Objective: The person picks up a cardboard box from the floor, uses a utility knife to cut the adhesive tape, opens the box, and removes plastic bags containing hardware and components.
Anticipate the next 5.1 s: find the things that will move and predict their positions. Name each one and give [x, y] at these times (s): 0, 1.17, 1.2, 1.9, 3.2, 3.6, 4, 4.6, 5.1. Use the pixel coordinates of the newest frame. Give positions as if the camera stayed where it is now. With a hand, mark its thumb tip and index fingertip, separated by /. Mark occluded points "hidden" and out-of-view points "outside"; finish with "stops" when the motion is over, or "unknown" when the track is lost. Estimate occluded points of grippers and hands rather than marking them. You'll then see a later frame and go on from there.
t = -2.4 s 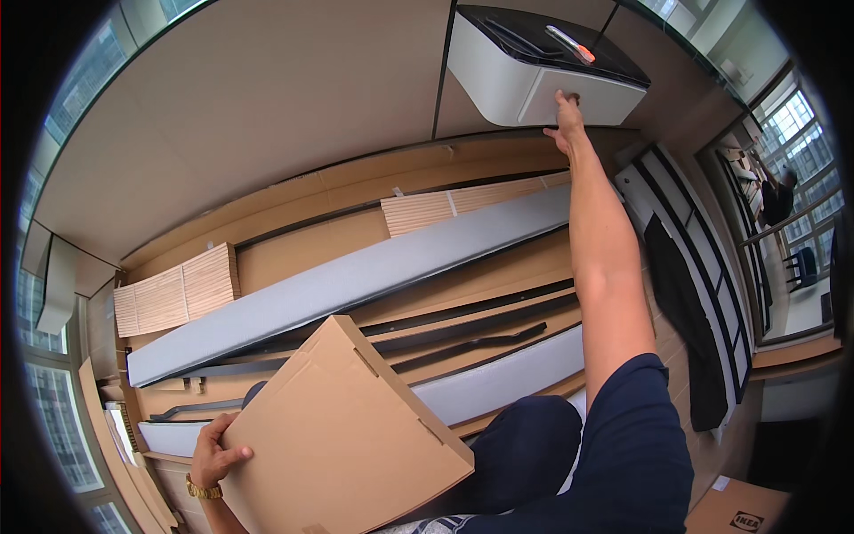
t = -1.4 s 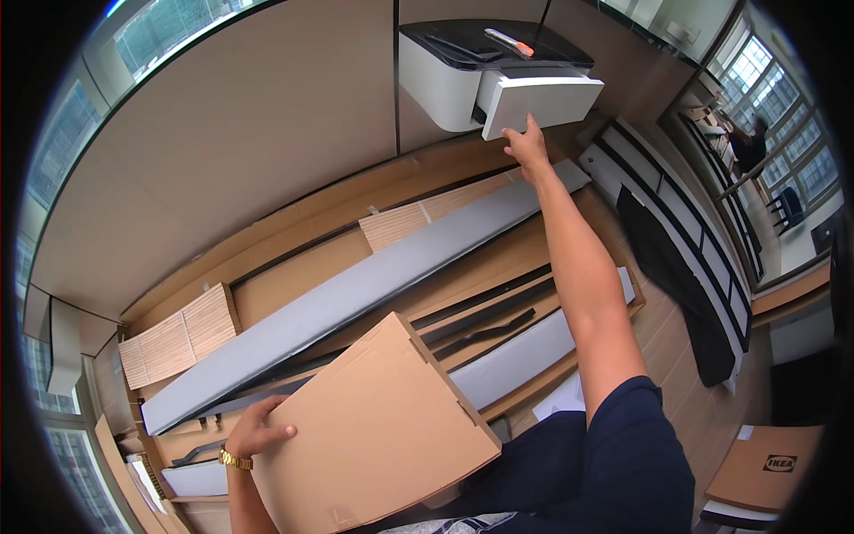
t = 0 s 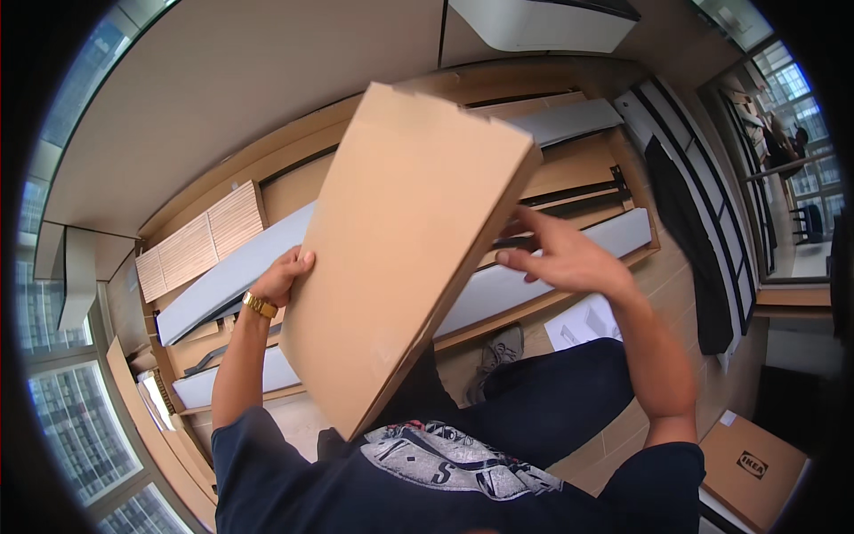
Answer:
flat cardboard box with hinged lid: [398, 254] [460, 209] [460, 209] [442, 262] [493, 259] [437, 275] [426, 280] [462, 270] [566, 278]
clear bag of screws and hardware: hidden hidden hidden hidden [479, 262] [445, 282] [433, 287] [477, 285] [550, 281]
black bars in a long plastic sleeve: hidden hidden hidden hidden [536, 401] [438, 364] [431, 370] [462, 383] [511, 346]
left hand: [313, 253]/[327, 252] [389, 243]/[416, 235] [387, 242]/[417, 234] unknown
right hand: [501, 255]/[501, 210] [521, 269]/[540, 245] [517, 271]/[535, 247] [423, 388]/[474, 281] [469, 325]/[508, 269] [474, 325]/[505, 274] [464, 334]/[492, 283] [606, 339]/[619, 309] [620, 349]/[633, 333]

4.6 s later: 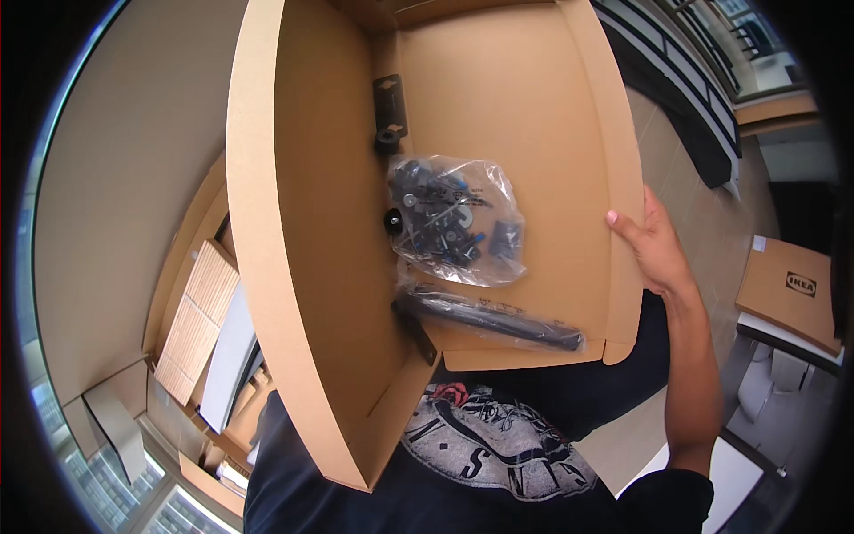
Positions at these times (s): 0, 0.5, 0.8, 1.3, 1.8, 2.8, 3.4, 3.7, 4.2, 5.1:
flat cardboard box with hinged lid: [427, 214] [533, 169] [526, 199] [550, 249] [585, 169] [625, 126] [621, 143] [628, 149] [636, 140] [636, 140]
clear bag of screws and hardware: [454, 219] [527, 179] [509, 218] [534, 265] [572, 169] [627, 135] [619, 146] stops
black bars in a long plastic sleeve: [491, 319] [522, 260] [491, 281] [502, 321] [535, 213] [612, 163] [594, 174] stops
white instruction booklet: [621, 219] [621, 219] [621, 219] [621, 219] [621, 219] [611, 179] [577, 220] [565, 226] stops
small round black foot: hidden hidden hidden hidden hidden hidden [667, 185] [660, 200] [650, 207] [645, 159]
left hand: [355, 214]/[390, 205] [456, 155]/[476, 167] [490, 185]/[500, 201] [530, 220]/[535, 240] [561, 118]/[563, 143] [593, 88]/[594, 80] [582, 85]/[591, 74] [593, 94]/[602, 74] [550, 131]/[560, 123] [550, 171]/[540, 160]
right hand: [610, 212]/[607, 175] [628, 215]/[633, 194] [583, 253]/[590, 238] [591, 307]/[598, 298] [615, 213]/[620, 210] [582, 191]/[593, 183] [579, 234]/[597, 227] [634, 215]/[649, 211] [640, 215]/[645, 221] [594, 189]/[587, 185]

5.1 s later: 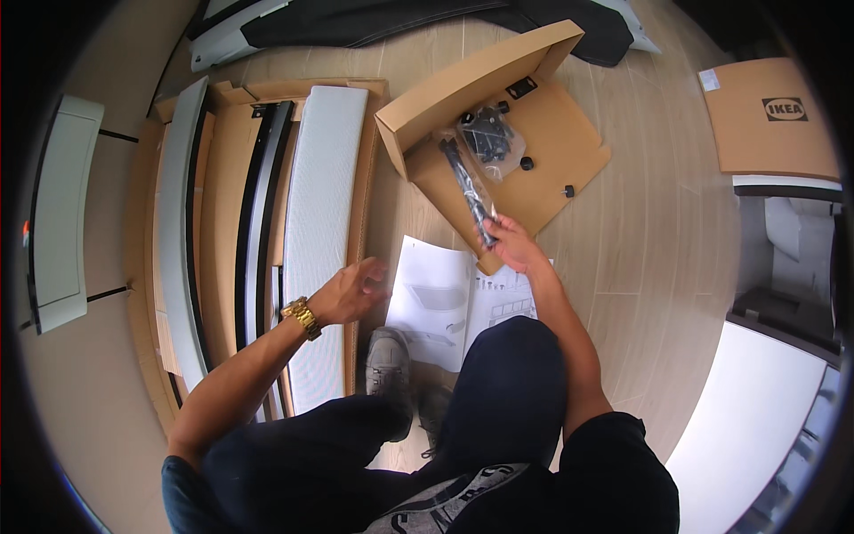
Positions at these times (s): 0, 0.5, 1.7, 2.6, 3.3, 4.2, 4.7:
black bars in a long plastic sleeve: [468, 191] [430, 213] [426, 214] [400, 206] [263, 133] [285, 112] [278, 111]
left hand: [392, 291]/[381, 264] [450, 230]/[440, 218] [423, 249]/[444, 211] [412, 189]/[422, 199] [184, 41]/[247, 9] [291, 114]/[303, 30] [224, 80]/[225, 44]
right hand: [484, 223]/[475, 217] [460, 275]/[448, 261] outside/[464, 525] outside [358, 243]/[340, 208] [403, 169]/[378, 151] [427, 172]/[401, 143]

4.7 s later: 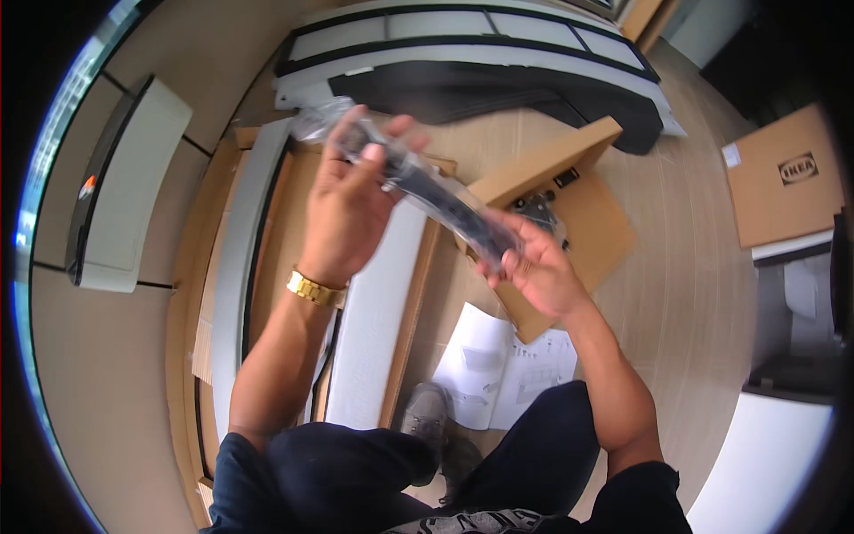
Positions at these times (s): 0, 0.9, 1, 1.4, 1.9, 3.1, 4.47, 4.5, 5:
clear bag of screws and hardware: [539, 216] [539, 216] [539, 216] [539, 216] [539, 216] [539, 216] [547, 224] [544, 223] [566, 263]
black bars in a long plastic sleeve: [420, 184] [521, 241] [512, 245] [526, 248] [521, 275] [532, 280] stops
white instruction booklet: [504, 370] [504, 370] [504, 370] [504, 370] [504, 370] [543, 373] [586, 370] stops
left hand: [375, 143]/[368, 108] [525, 260]/[489, 192] [491, 245]/[482, 213] [423, 221]/[422, 205] [467, 349]/[468, 317] [411, 284]/[413, 254] outside outside [508, 380]/[486, 278]
right hand: [507, 249]/[486, 223] [504, 249]/[504, 240] [498, 256]/[499, 246] [543, 290]/[539, 275] [533, 304]/[540, 289] [596, 397]/[616, 375] [545, 247]/[551, 250] [545, 243]/[550, 248] [576, 274]/[580, 270]

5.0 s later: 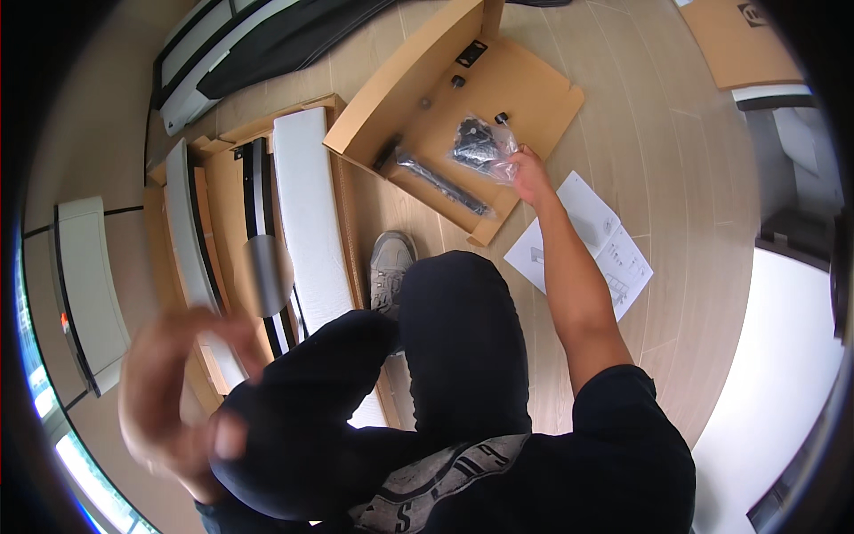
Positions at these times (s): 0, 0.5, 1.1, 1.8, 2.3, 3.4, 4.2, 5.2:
clear bag of screws and hardware: [483, 148] [476, 151] [475, 150] [441, 150] [456, 143] [435, 144] [414, 149] [413, 155]
left hand: [251, 437]/[232, 318] [418, 155]/[412, 139] [447, 173]/[446, 140] [426, 117]/[438, 134] [430, 133]/[438, 139] [402, 145]/[434, 152] [402, 162]/[401, 169] [156, 249]/[150, 251]
right hand: [508, 152]/[512, 146] [506, 169]/[504, 162] [491, 180]/[493, 174] [468, 143]/[469, 133] [491, 115]/[486, 122] [464, 125]/[452, 126] [429, 140]/[431, 136] [435, 150]/[455, 148]

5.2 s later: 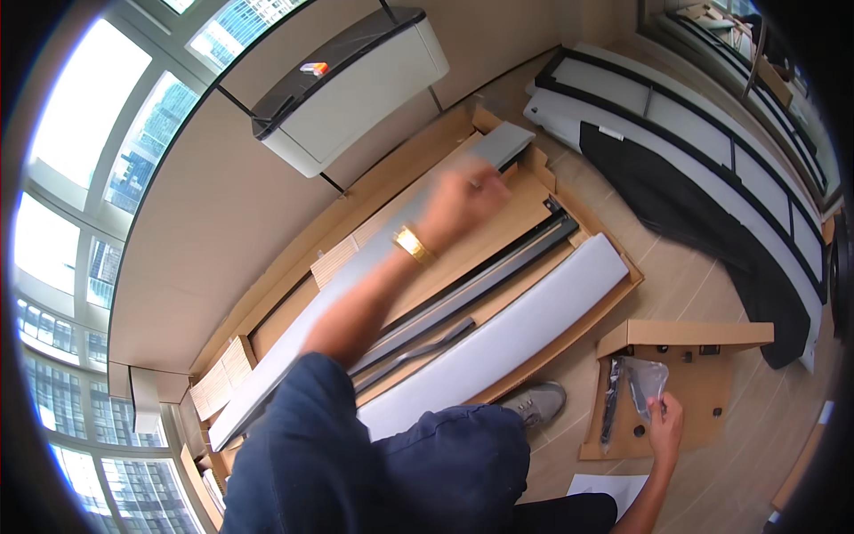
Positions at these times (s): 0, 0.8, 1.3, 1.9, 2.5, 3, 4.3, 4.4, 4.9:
clear bag of screws and hardware: [647, 384] [666, 384] [640, 396] [637, 412] [643, 394] [652, 385] [642, 409] stops
orange and clear utility knife: [314, 68] [322, 47] [653, 342] [665, 385] [707, 416] [702, 430] [661, 409] [662, 408] [659, 414]
left hand: [502, 193]/[495, 185] [322, 60]/[319, 62] [636, 378]/[652, 369] [638, 408]/[646, 402] [640, 384]/[639, 380] [658, 365]/[657, 348] [618, 423]/[647, 405] stops
right hand: [655, 396]/[659, 406] [670, 398]/[668, 408] [653, 406]/[654, 405] [657, 392]/[658, 389] [705, 423]/[707, 407] [703, 436]/[698, 429] [659, 418]/[664, 410] [658, 419]/[663, 411] [661, 432]/[665, 415]

